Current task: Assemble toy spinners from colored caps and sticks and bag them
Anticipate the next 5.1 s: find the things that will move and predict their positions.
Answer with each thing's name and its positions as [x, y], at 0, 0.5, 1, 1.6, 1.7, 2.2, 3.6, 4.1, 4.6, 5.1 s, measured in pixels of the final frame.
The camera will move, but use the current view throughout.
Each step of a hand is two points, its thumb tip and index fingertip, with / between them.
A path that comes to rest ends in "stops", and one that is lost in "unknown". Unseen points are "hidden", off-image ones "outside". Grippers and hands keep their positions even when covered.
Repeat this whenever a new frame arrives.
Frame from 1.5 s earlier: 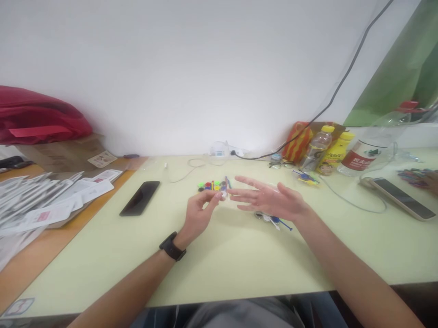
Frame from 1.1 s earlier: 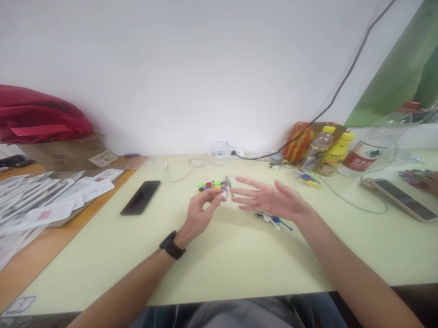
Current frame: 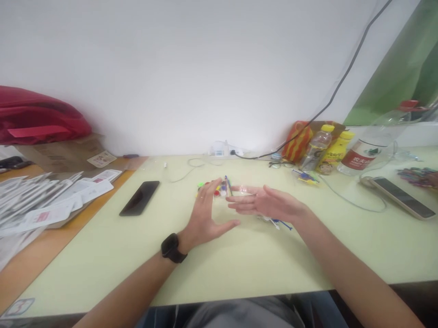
clear plastic zip bag: [240, 196] [237, 208] [231, 204] [229, 206] [229, 208] [229, 201] [231, 203] [228, 208] [231, 209] [230, 205]
red toy spinner: hidden hidden hidden [254, 206] [255, 205] [256, 204] [253, 188] [245, 199] [239, 204] hidden
left hand: [237, 220]/[223, 181] [242, 229]/[241, 191] [228, 216]/[231, 186] [231, 224]/[226, 184] [232, 228]/[228, 187] [223, 216]/[232, 191] [229, 219]/[232, 193] [226, 219]/[236, 202] [229, 218]/[242, 206] [221, 204]/[233, 203]
right hand: [261, 185]/[231, 190] [246, 192]/[226, 209] [251, 185]/[235, 192] [256, 202]/[252, 202] [253, 206]/[248, 207] [254, 200]/[256, 203] [267, 186]/[267, 186] [258, 196]/[257, 196] [250, 199]/[248, 196] [260, 198]/[260, 202]

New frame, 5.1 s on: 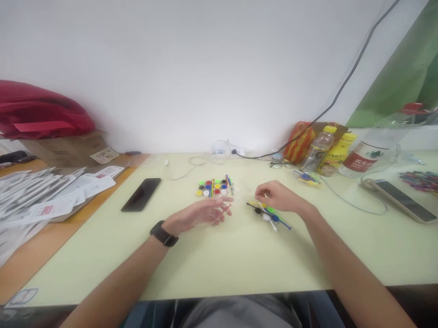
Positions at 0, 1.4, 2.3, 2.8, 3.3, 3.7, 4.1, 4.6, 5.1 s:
clear plastic zip bag: [230, 203] [232, 204] [234, 210] [235, 203] [222, 211] [226, 206] [234, 205] [232, 201] [231, 195]
red toy spinner: hidden hidden hidden hidden hidden [220, 218] [221, 214] [221, 208] [221, 203]
yellow toy spinner: [264, 205] [257, 189] [232, 210] [227, 207] [222, 209] [219, 212] [220, 204] [219, 202] [219, 199]
green toy spinner: [270, 210] [270, 210] [270, 210] [270, 210] [271, 209] [272, 186] [259, 156] [245, 182] [243, 187]
left hand: [222, 201]/[234, 201] [226, 213]/[239, 201] [230, 219]/[243, 204] [227, 209]/[238, 199] [221, 189]/[232, 201] [225, 197]/[228, 204] [233, 210]/[230, 200] [235, 210]/[229, 196] [233, 206]/[227, 195]
right hand: [260, 197]/[261, 202] [266, 180]/[265, 177] [244, 206]/[247, 204] [251, 181]/[255, 183] [280, 217]/[287, 219] [282, 185]/[284, 189] [272, 146]/[270, 146] [252, 171]/[249, 168] [249, 174]/[244, 167]

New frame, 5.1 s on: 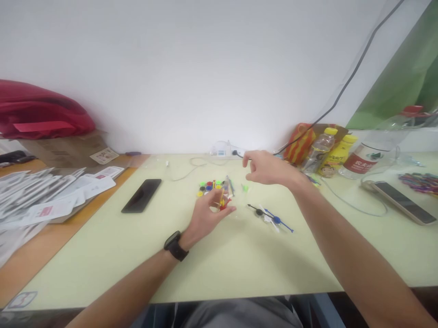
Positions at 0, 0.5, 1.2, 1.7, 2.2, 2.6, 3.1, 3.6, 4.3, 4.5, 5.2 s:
clear plastic zip bag: [233, 197] [229, 197] [232, 195] [232, 199] [232, 197] [232, 197] [232, 196] [233, 199] [234, 209] [235, 210] [231, 194]
yellow toy spinner: [222, 201] [218, 197] [221, 199] [222, 199] [221, 198] [221, 198] [218, 192] [219, 195] [224, 199] [224, 199] [225, 203]
green toy spinner: [245, 189] [236, 206] [237, 208] [236, 210] [236, 207] [234, 208] [235, 210] [234, 214] [238, 220] [239, 219] [237, 206]
blue toy spinner: [276, 220] [276, 220] [286, 170] [245, 185] [242, 190] [238, 202] [238, 201] [238, 206] [242, 213] [243, 213] [236, 198]
black toy spinner: [259, 212] [259, 212] [259, 212] [259, 212] [259, 212] [259, 212] [259, 211] [275, 177] [247, 189] [238, 197] [230, 199]
left hand: [235, 208]/[229, 197] [231, 203]/[225, 191] [233, 207]/[227, 194] [233, 207]/[228, 196] [233, 205]/[227, 195] [232, 205]/[227, 195] [228, 198]/[228, 193] [229, 200]/[229, 196] [233, 208]/[233, 198] [234, 208]/[234, 197] [227, 196]/[231, 190]
right hand: [251, 176]/[246, 169] [278, 211]/[283, 217] [306, 173]/[300, 169] [257, 176]/[256, 175] [251, 182]/[250, 183] [258, 179]/[257, 181] [274, 219]/[278, 223] [286, 176]/[287, 177] [259, 184]/[258, 182] [249, 190]/[246, 189] [271, 203]/[271, 202]

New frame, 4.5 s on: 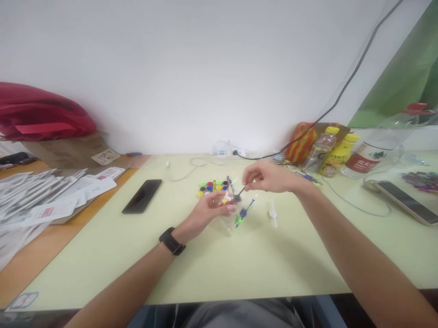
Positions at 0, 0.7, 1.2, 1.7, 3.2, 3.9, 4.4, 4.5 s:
clear plastic zip bag: [235, 210] [231, 195] [233, 202] [233, 206] [235, 208] stops
yellow toy spinner: [224, 200] [225, 203] [226, 206] [227, 209] [228, 211] [230, 208] [234, 205] [234, 207]
green toy spinner: [240, 220] [237, 206] [242, 214] [243, 218] [245, 218] [244, 215] stops
blue toy spinner: [243, 213] [236, 198] [241, 207] stops
black toy spinner: [237, 198] [230, 199] [236, 210] [237, 213] [239, 213] [238, 215] [240, 222] [240, 224]
white toy spinner: [272, 214] [273, 213] [270, 164] [237, 188] [226, 191] [225, 210] [236, 214] hidden
left hand: [234, 208]/[234, 197] [227, 197]/[231, 190] [237, 214]/[239, 200] [240, 220]/[243, 207] [241, 219]/[245, 207] [239, 216]/[243, 202] [239, 212]/[243, 200] [237, 208]/[241, 203]
right hand: [249, 190]/[246, 189] [272, 203]/[272, 202] [275, 154]/[277, 155] [240, 177]/[243, 178] [241, 184]/[241, 185] [242, 185]/[233, 182] [245, 195]/[247, 200] [247, 195]/[248, 200]

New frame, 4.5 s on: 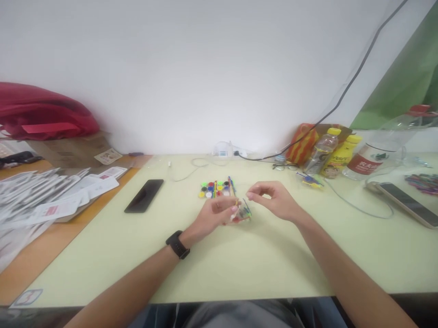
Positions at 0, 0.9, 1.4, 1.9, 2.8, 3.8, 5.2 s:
clear plastic zip bag: [238, 210] [236, 227] [237, 228] [233, 224] [235, 220] [235, 220] [234, 225]
red toy spinner: [235, 220] [233, 238] [233, 238] [228, 234] [230, 234] [231, 234] [230, 239]
yellow toy spinner: [236, 207] [233, 225] [233, 225] [229, 221] [228, 226] [231, 223] [231, 227]
green toy spinner: [246, 213] [249, 235] [251, 235] [245, 229] [243, 229] [246, 227] [246, 233]
blue toy spinner: [246, 208] [248, 226] [249, 227] [243, 223] [242, 221] [243, 220] [241, 224]
black toy spinner: [241, 224] [244, 236] [244, 236] [239, 231] [241, 230] [241, 230] [240, 234]
left hand: [238, 208]/[242, 203] [237, 209]/[238, 208] [238, 209]/[238, 209] [234, 204]/[234, 204] [228, 199]/[230, 197] [229, 200]/[228, 193] [230, 204]/[228, 202]
right hand: [249, 195]/[250, 200] [251, 210]/[248, 205] [253, 212]/[250, 206] [250, 210]/[251, 202] [250, 199]/[251, 198] [249, 202]/[248, 195] [245, 206]/[244, 204]

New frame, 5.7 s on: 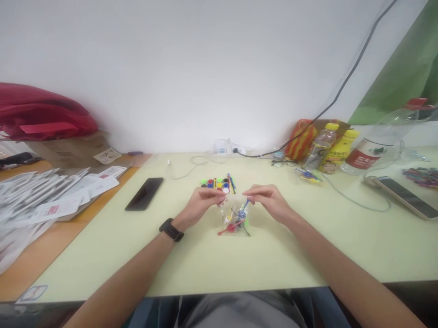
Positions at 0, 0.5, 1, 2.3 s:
red toy spinner: [231, 228] [231, 225] [230, 219] [233, 232]
black toy spinner: [240, 223] [240, 221] [239, 214] [244, 229]
left hand: [225, 199]/[227, 196] [226, 198]/[227, 190] [223, 195]/[226, 191] [232, 205]/[229, 208]
right hand: [248, 198]/[243, 196] [245, 196]/[242, 190] [248, 195]/[244, 193] [245, 207]/[249, 210]

